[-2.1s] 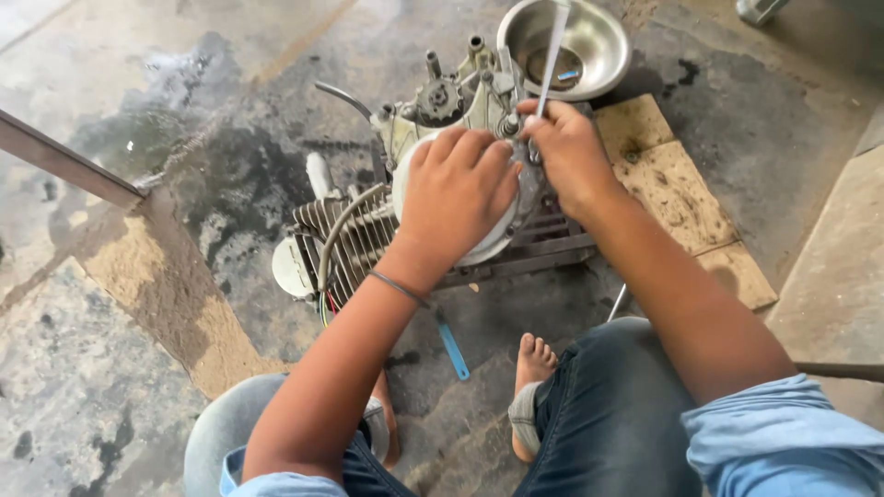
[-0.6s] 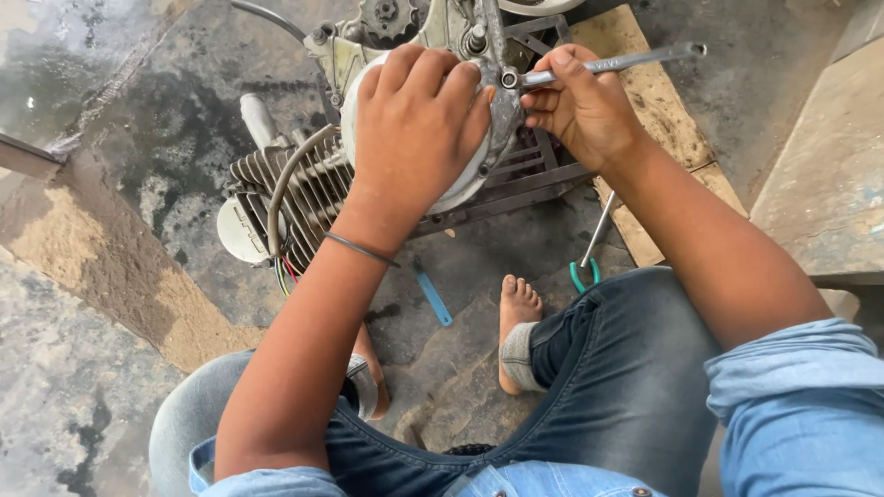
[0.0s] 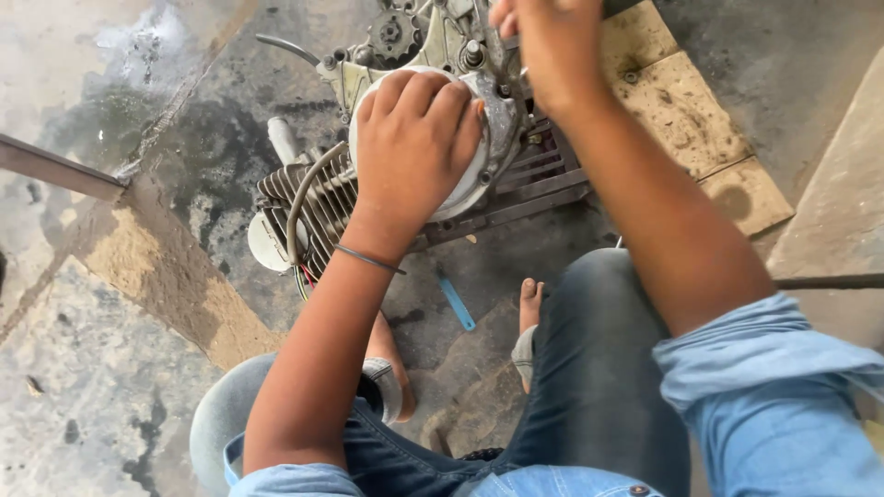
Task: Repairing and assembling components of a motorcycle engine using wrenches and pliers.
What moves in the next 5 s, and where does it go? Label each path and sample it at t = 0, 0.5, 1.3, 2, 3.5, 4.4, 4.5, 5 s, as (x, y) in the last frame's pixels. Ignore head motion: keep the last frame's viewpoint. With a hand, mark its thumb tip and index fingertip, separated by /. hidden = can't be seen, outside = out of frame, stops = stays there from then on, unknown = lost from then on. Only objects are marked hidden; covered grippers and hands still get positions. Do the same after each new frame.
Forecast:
silver double-ended ring wrench: (552, 39) (518, 17) (480, 65) (483, 93) (496, 80) (547, 116) (558, 115) (540, 125)
left hand: (475, 104)/(462, 95) (477, 114)/(459, 102) (265, 73)/(219, 45) (280, 73)/(229, 50) (489, 109)/(465, 70) (426, 111)/(408, 100) (428, 117)/(416, 106) (436, 123)/(422, 102)
right hand: outside/(509, 9) (497, 83)/(510, 97) (496, 85)/(500, 71) (490, 107)/(499, 79) (487, 45)/(449, 66) (571, 145)/(559, 115) (585, 147)/(564, 112) (572, 160)/(536, 122)

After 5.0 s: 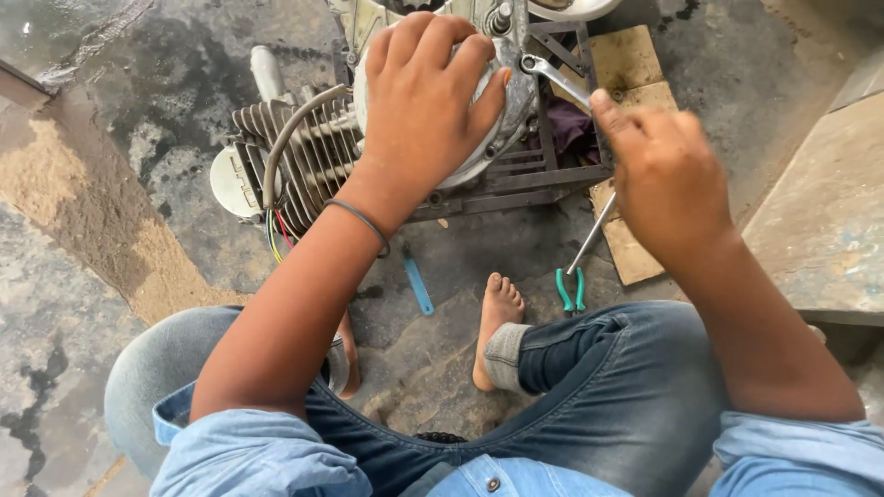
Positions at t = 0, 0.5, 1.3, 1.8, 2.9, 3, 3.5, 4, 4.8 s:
silver double-ended ring wrench: (597, 105) (586, 117) (659, 49) (684, 36) (636, 46) (621, 68) (549, 223) (500, 226) (486, 246)
left hand: (495, 78)/(487, 49) (508, 73)/(491, 53) (516, 80)/(499, 64) (515, 82)/(498, 66) (522, 67)/(509, 44) (501, 26)/outside outside (486, 173)/(492, 188) (493, 189)/(505, 195)
right hand: (621, 148)/(594, 100) (583, 139)/(580, 90) (665, 52)/(651, 37) (701, 18)/(704, 13) (662, 22)/(655, 21) (654, 41)/(643, 45) (559, 192)/(548, 187) (502, 208)/(485, 188) (479, 207)/(472, 204)

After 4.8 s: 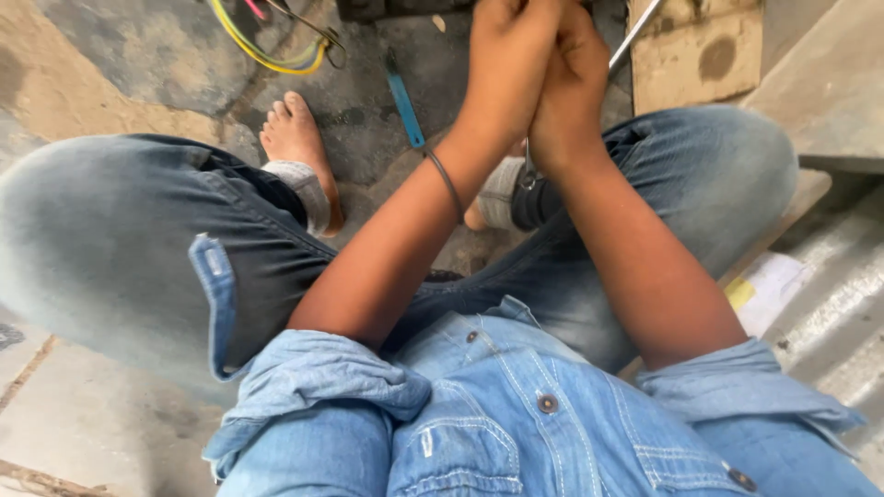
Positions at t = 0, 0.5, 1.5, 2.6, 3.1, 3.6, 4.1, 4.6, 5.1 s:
silver double-ended ring wrench: (532, 90) (522, 73) (345, 147) (577, 13) outside outside outside outside outside
left hand: outside/(571, 10) outside outside outside outside outside outside outside outside
right hand: (532, 26)/(523, 20) (517, 43)/(502, 37) (391, 81)/(352, 111) (556, 35)/(528, 12) outside outside outside outside outside

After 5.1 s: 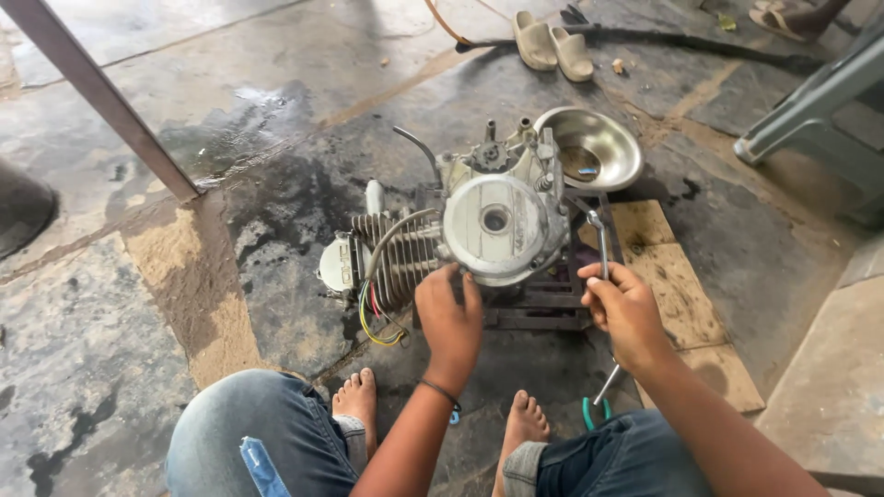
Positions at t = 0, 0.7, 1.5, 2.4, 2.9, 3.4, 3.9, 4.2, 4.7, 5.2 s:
silver double-ended ring wrench: (605, 276) (605, 281) (607, 283) (602, 276) (608, 279) (624, 283) (619, 281) stops
right hand: (592, 282)/(583, 275) (593, 282)/(583, 278) (596, 284)/(586, 280) (593, 274)/(585, 274) (593, 283)/(584, 283) (614, 276)/(604, 278) (608, 274)/(596, 277) (613, 267)/(598, 272) stops

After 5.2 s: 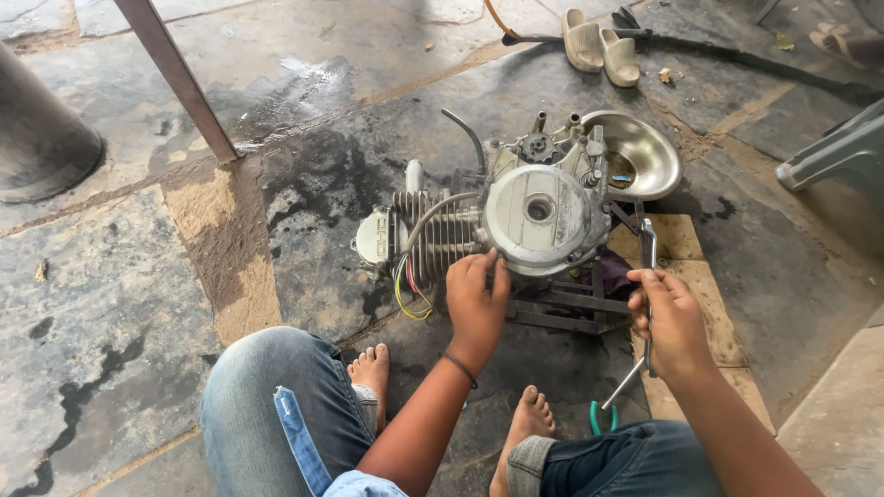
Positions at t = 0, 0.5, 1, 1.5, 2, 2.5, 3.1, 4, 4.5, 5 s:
right hand: (649, 276)/(633, 276) (646, 273)/(631, 275) (643, 272)/(628, 275) (645, 275)/(630, 278) (646, 275)/(632, 277) (657, 280)/(641, 282) (647, 299)/(629, 301) (631, 296)/(617, 297) stops

